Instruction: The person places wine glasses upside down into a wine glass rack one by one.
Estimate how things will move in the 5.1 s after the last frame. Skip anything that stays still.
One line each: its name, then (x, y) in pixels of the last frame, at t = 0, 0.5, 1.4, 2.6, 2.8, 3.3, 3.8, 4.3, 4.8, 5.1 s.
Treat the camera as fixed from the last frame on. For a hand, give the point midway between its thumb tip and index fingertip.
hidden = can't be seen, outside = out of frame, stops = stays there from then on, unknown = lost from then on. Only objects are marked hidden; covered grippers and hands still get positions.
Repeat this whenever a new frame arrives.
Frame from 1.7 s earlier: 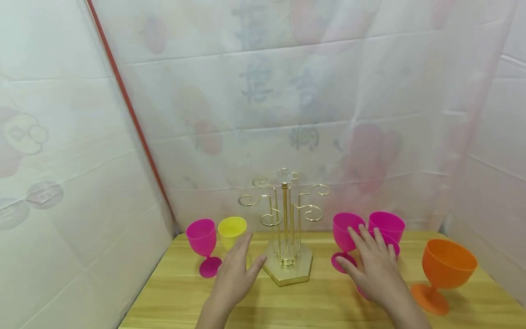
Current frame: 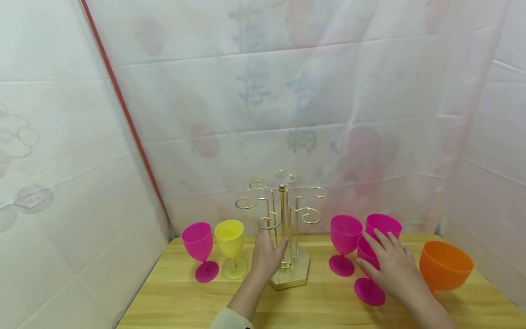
pink plastic wine glass: (369, 260) (376, 264) (377, 261) (379, 270) (377, 269) (369, 280) (364, 275) (360, 277) (355, 282) (352, 288)
left hand: (280, 230) (278, 230) (275, 232) (273, 236) (272, 238) (273, 242) (283, 254) (297, 261) (332, 277) (342, 277)
right hand: (365, 251) (366, 249) (368, 252) (369, 262) (368, 259) (369, 253) (379, 245) (377, 245) unknown

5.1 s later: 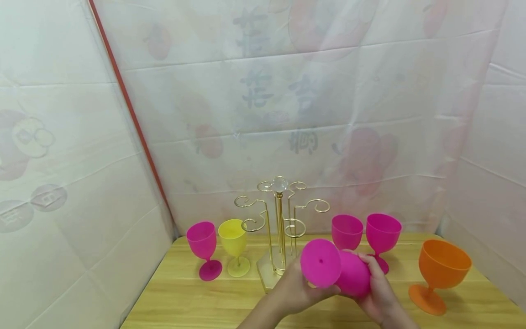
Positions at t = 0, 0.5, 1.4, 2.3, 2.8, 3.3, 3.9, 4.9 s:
pink plastic wine glass: (345, 272) (341, 275) (332, 271) (331, 270) (334, 275) (334, 276) (331, 273) (329, 259)
left hand: (342, 274) (342, 267) (339, 263) (341, 263) (344, 270) (344, 272) (341, 267) (334, 264)
right hand: (360, 254) (350, 257) (347, 259) (346, 254) (346, 253) (342, 256) (339, 250) (339, 232)

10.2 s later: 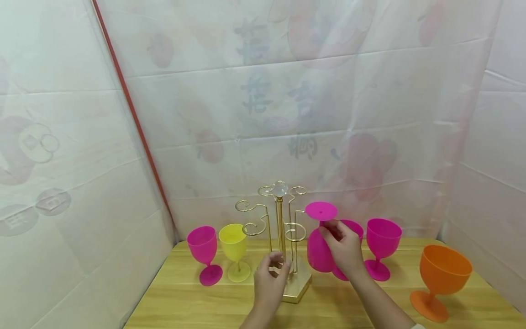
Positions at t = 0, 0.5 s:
left hand: (291, 261) (280, 254)

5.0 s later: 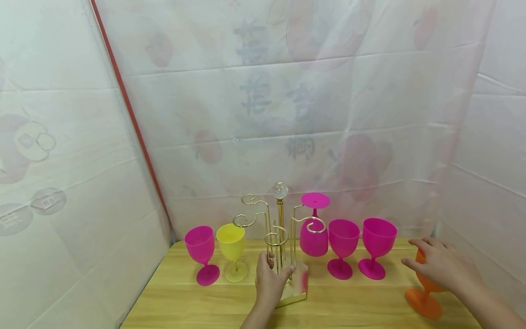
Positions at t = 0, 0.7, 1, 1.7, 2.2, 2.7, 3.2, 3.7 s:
orange plastic wine glass: (427, 281) (428, 281) (428, 281) (414, 271) (394, 265) (374, 265) (359, 267) (347, 265)
left hand: (288, 265) (289, 266) (289, 265) (284, 260) (279, 257) (276, 257) (278, 257) (289, 264)
right hand: (413, 254) (419, 260) (420, 260) (410, 253) (395, 249) (383, 251) (376, 250) (368, 247)

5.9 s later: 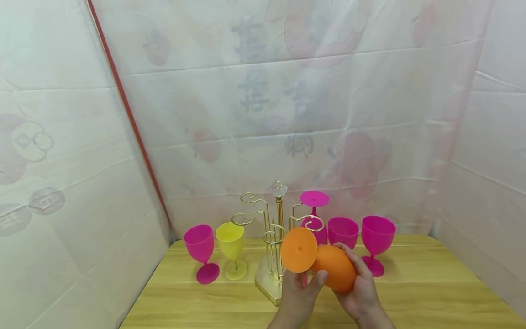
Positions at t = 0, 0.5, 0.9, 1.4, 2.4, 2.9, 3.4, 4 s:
orange plastic wine glass: (327, 262) (326, 264) (322, 265) (317, 265) (314, 267) (315, 267) (318, 264) (318, 263)
left hand: (326, 262) (324, 262) (319, 259) (317, 256) (319, 259) stops
right hand: (348, 248) (346, 251) (340, 251) (334, 253) (320, 267) (320, 269) (325, 265) (328, 261)

